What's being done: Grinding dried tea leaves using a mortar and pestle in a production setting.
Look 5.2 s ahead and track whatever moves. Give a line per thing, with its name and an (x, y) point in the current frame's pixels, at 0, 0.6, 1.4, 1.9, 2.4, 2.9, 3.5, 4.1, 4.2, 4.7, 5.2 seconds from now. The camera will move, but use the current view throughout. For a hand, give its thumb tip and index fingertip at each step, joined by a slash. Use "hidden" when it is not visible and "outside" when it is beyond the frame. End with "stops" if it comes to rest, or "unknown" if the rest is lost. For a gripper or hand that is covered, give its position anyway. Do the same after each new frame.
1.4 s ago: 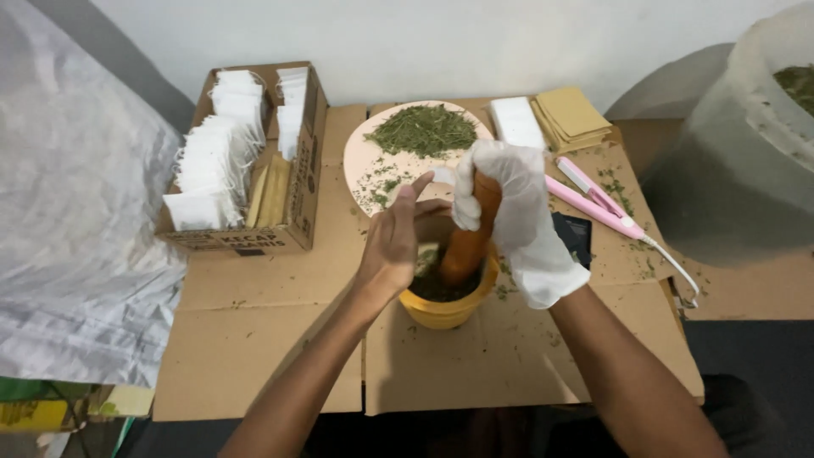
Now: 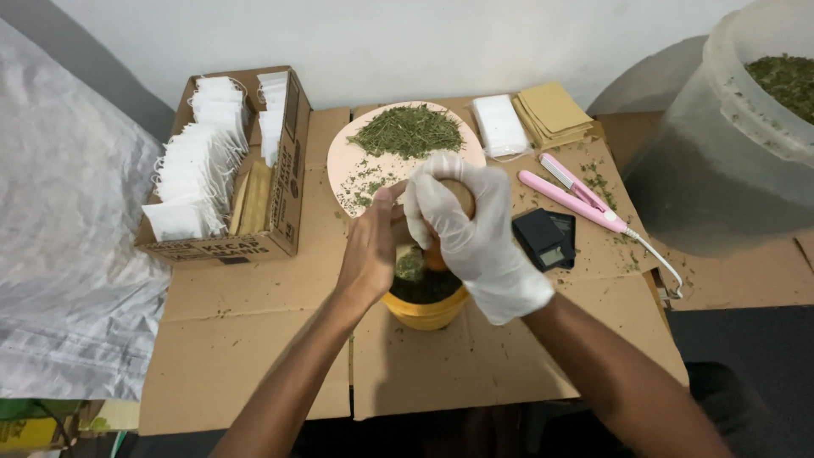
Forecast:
wooden pestle: (444, 229) (450, 235) (443, 238) (443, 234) (421, 230) (428, 222) (418, 229) (442, 238) (447, 239) (428, 218) (420, 215)
left hand: (385, 193)/(422, 186) (379, 190)/(421, 184) (383, 196)/(422, 196) (378, 193)/(420, 195) (382, 193)/(424, 191) (380, 195)/(425, 208) (401, 197)/(425, 196) (386, 191)/(420, 201) (393, 193)/(427, 205) (380, 191)/(413, 201) (384, 197)/(411, 206)
right hand: (407, 171)/(413, 223) (416, 181)/(413, 218) (432, 167)/(429, 214) (439, 149)/(430, 192) (415, 155)/(408, 176) (397, 161)/(386, 200) (379, 198)/(376, 220) (447, 150)/(432, 201) (414, 175)/(419, 215) (402, 145)/(400, 179) (377, 151)/(394, 205)

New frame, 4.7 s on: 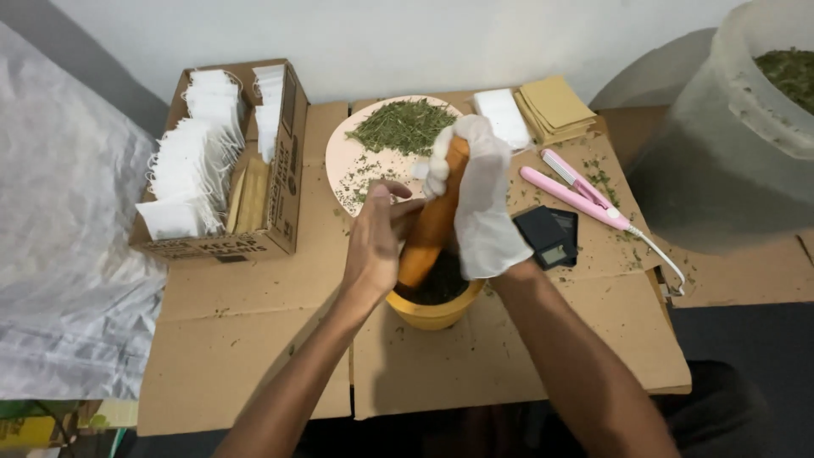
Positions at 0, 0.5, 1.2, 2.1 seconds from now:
right hand: (408, 137)/(405, 173) (383, 144)/(400, 200) (462, 128)/(447, 170) (449, 156)/(428, 164)

